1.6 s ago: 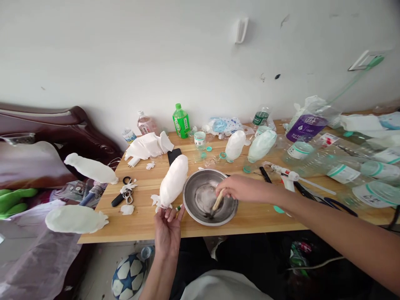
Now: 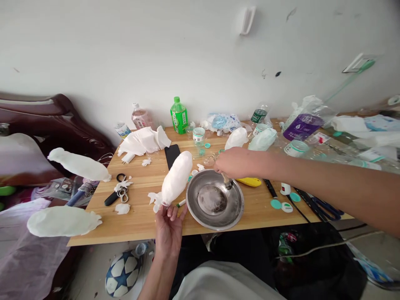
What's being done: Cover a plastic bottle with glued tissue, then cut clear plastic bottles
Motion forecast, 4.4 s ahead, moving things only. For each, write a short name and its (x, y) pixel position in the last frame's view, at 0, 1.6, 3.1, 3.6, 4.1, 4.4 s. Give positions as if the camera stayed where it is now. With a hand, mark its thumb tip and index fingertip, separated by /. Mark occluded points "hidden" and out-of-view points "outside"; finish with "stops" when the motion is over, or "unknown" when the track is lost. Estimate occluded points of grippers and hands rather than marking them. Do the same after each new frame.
white tissue-covered bottle: (177, 178) (184, 185) (184, 197) (190, 195) (189, 171) (190, 179)
wooden-handled paintbrush: (226, 178) hidden (207, 204) (228, 250) (256, 216) (238, 201)
left hand: (164, 203)/(166, 212) (165, 218)/(170, 214) (165, 247)/(163, 248) (161, 233)/(155, 233) (152, 226)/(146, 221) (149, 236)/(145, 222)

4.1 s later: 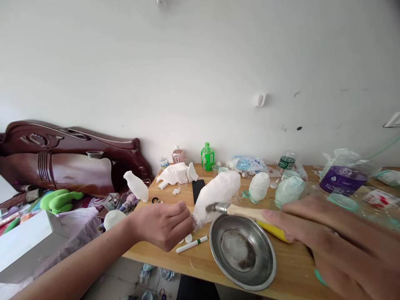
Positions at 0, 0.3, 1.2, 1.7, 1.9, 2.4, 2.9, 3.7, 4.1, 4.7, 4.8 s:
white tissue-covered bottle: (216, 197) (216, 202) (197, 202) (192, 192) (195, 193) (200, 196) (192, 199) (192, 215) (187, 224) (189, 206) (192, 201)
wooden-handled paintbrush: (245, 212) (240, 209) (229, 186) (229, 182) (231, 184) (247, 181) (222, 213) (222, 197) (216, 231) (218, 219) (210, 232)
left hand: (189, 227)/(184, 225) (187, 232)/(184, 225) (171, 235)/(173, 233) (167, 224)/(174, 226) (169, 213)/(175, 226) (180, 215)/(180, 223) (180, 223)/(179, 235) (176, 235)/(174, 245) (167, 246)/(164, 257) (178, 232)/(174, 242) (182, 230)/(177, 240)
right hand: (303, 237)/(255, 222) (292, 228)/(251, 211) (267, 200)/(233, 190) (278, 196)/(245, 187) (272, 197)/(244, 187) (283, 209)/(254, 191) (252, 221)/(230, 208) (253, 218)/(227, 203) (255, 251)/(229, 233) (248, 240)/(228, 228) (244, 244)/(221, 232)

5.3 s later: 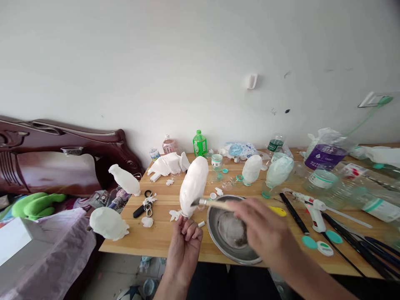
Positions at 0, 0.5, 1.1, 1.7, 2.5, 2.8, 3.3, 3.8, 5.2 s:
white tissue-covered bottle: (194, 186) (200, 186) (192, 177) (193, 176) (190, 187) (182, 189) (169, 199) (166, 192) (160, 172)
wooden-handled paintbrush: (219, 205) (220, 204) (215, 208) (233, 189) (219, 196) (202, 221) (243, 211) (245, 222) (245, 222)
left hand: (184, 215)/(181, 227) (188, 214)/(188, 224) (184, 209)/(185, 222) (191, 211)/(190, 222) (184, 216)/(182, 231) (171, 218)/(170, 234) (165, 232)/(159, 243) (163, 230)/(159, 243) (143, 240)/(147, 230)
right hand: (250, 211)/(228, 202) (248, 214)/(228, 205) (239, 216)/(220, 208) (267, 199)/(243, 189) (251, 204)/(228, 195) (237, 211)/(215, 203) (256, 206)/(254, 207) (170, 240)/(173, 225) (156, 187)/(159, 184)

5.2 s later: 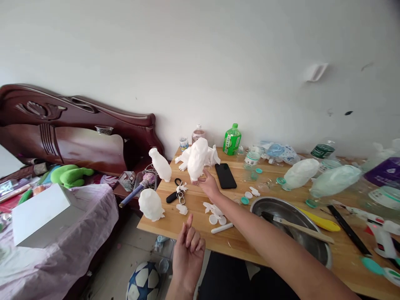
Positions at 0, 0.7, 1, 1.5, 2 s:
white tissue-covered bottle: (198, 160) (184, 169) (184, 168) stops
left hand: (186, 224)/(190, 216) (155, 231)/(170, 224) (164, 162)/(174, 157) (181, 155)/(185, 150) (187, 157)/(189, 154)

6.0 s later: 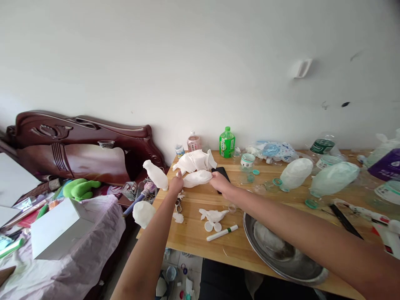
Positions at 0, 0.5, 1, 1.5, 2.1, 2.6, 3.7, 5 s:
left hand: (187, 180)/(185, 178) (191, 184)/(189, 184) (185, 172)/(184, 173) (182, 154)/(190, 154) (192, 166)/(197, 163) (195, 174)/(199, 166) (192, 167)/(194, 160) (181, 252)/(176, 226)

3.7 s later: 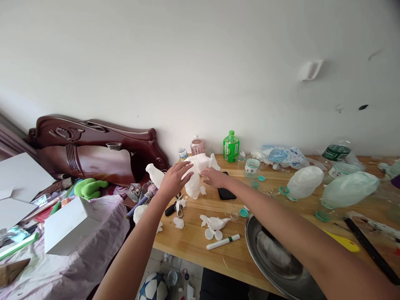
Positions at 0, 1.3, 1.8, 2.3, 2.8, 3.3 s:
white tissue sheet: hidden (223, 129) outside outside outside hidden
left hand: (192, 173)/(195, 165) (177, 262)/(174, 233) outside outside outside outside
right hand: (202, 180)/(200, 175) (238, 136)/(238, 131) outside outside outside unknown

